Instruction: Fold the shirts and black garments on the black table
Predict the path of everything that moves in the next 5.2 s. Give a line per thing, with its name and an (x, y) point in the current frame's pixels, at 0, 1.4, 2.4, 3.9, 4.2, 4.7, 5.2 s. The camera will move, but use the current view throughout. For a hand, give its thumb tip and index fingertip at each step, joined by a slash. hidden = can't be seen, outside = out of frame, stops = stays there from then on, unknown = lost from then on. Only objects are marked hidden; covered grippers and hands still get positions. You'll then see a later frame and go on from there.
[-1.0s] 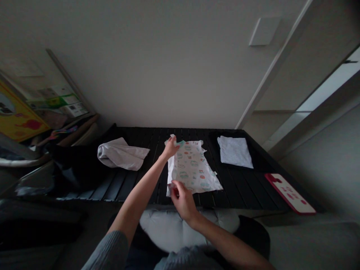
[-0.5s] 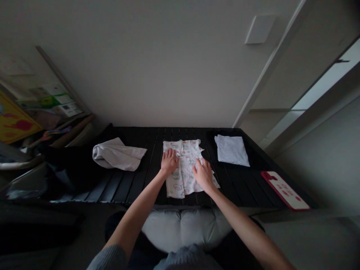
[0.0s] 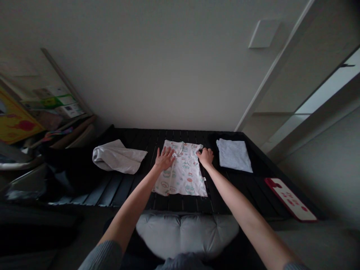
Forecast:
white patterned baby shirt: (182, 170) (172, 169) (174, 170) (172, 174) (170, 166) (171, 165) (181, 163)
left hand: (174, 158)/(175, 150) (176, 193)/(178, 188) (164, 187)/(167, 179) (160, 174)/(160, 174) (165, 165)/(162, 156) (161, 167)/(160, 159) (175, 162)/(168, 151)
right hand: (200, 152)/(203, 151) (170, 155)/(167, 149) (173, 150)/(173, 147) (184, 169)/(179, 167) (175, 162)/(177, 153) (181, 163)/(182, 157) (191, 158)/(186, 156)

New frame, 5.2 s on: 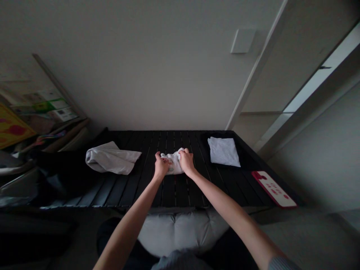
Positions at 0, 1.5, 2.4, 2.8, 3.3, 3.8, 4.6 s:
white patterned baby shirt: (174, 162) (226, 151) stops
plain white T-shirt: (111, 159) (111, 159) (163, 161) (181, 178) (183, 183) (172, 163) (180, 176)
left hand: (167, 161)/(160, 151) (170, 161)/(169, 149) (154, 167)/(157, 162) (169, 163)/(168, 158) (175, 163)/(173, 162) (152, 150)/(153, 145) (155, 165)/(154, 158)
right hand: (182, 156)/(178, 155) (185, 161)/(186, 149) (182, 164)/(186, 154) (188, 161)/(186, 162) (183, 164)/(182, 163) (183, 149)/(183, 154) (169, 166)/(168, 153)

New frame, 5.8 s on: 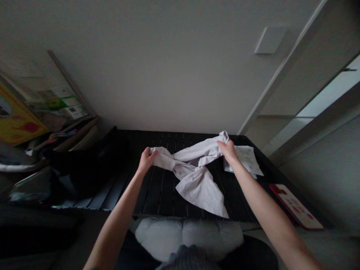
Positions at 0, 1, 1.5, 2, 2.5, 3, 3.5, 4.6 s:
plain white T-shirt: (194, 173) (181, 150) (182, 153) (186, 156) (183, 171) (182, 177) (183, 174) (194, 176)
left hand: (157, 152)/(154, 154) (176, 160)/(179, 159) (181, 163)/(180, 163) (186, 178)/(186, 167) (159, 191)/(160, 191) (152, 178)/(148, 172) (149, 159)/(147, 154) (190, 162)/(192, 157)
right hand: (220, 140)/(221, 139) (185, 162)/(176, 156) (192, 161)/(188, 154) (207, 167)/(204, 164) (223, 191)/(213, 189) (204, 192)/(199, 189) (147, 225)/(142, 201) (168, 215)/(166, 196)

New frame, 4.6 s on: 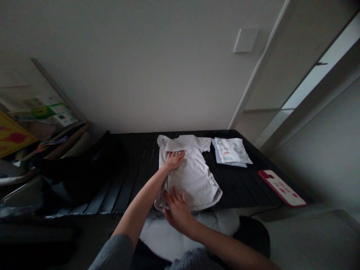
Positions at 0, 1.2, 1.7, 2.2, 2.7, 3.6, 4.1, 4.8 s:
plain white T-shirt: (188, 171) (188, 173) (190, 175) (186, 175) (182, 175) (179, 172) (176, 171) (179, 172)
left hand: (184, 159)/(186, 154) (178, 184)/(178, 184) (187, 189)/(183, 176) (184, 193)/(182, 177) unknown
right hand: (165, 210)/(162, 192) (171, 149)/(173, 141) (196, 144)/(200, 139) unknown

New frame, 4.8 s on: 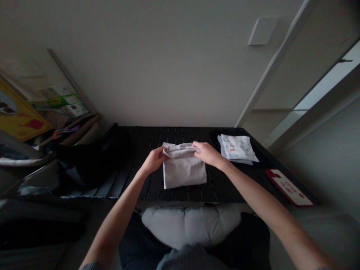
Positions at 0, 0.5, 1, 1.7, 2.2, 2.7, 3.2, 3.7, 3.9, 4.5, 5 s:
plain white T-shirt: (184, 165) (180, 162) (181, 162) (226, 142) (247, 148) (241, 148) stops
black garment with white tag: (116, 145) (116, 145) (116, 145) (116, 145) (116, 145) (116, 145) (116, 145) (127, 146) (145, 148) (177, 155) (179, 156)
left hand: (167, 157)/(169, 152) (175, 159)/(172, 152) (171, 162)/(172, 155) (219, 145)/(217, 132) (213, 154)/(214, 146) (181, 161)/(182, 154) (118, 158)/(112, 148) (138, 158)/(139, 148) (165, 161)/(170, 149) (162, 162)/(154, 153) (158, 156)/(161, 151)
right hand: (197, 153)/(192, 151) (185, 158)/(187, 151) (192, 159)/(188, 154) (241, 134)/(237, 132) (226, 147)/(225, 140) (192, 162)/(193, 153) (188, 165)/(189, 156) (189, 165)/(190, 156) (190, 164)/(194, 151) (198, 160)/(195, 155) (198, 158)/(195, 156)

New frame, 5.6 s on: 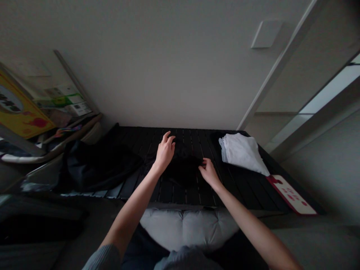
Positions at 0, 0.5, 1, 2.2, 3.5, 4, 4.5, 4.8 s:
black garment with white tag: (183, 170) (176, 175) (173, 177) (172, 160) (167, 160) (167, 155) (172, 153) (172, 145)
left hand: (174, 144)/(175, 138) (173, 173)/(173, 171) (155, 174)/(149, 170) (150, 147)/(151, 138) (127, 154)/(128, 154) (139, 141)/(139, 136) (160, 144)/(157, 139) (164, 142)/(158, 135)
right hand: (200, 166)/(201, 159) (184, 159)/(190, 151) (192, 161)/(194, 156) (207, 141)/(208, 138) (198, 161)/(197, 152) (203, 156)/(202, 151) (196, 138)/(197, 137) (193, 133)/(197, 129)

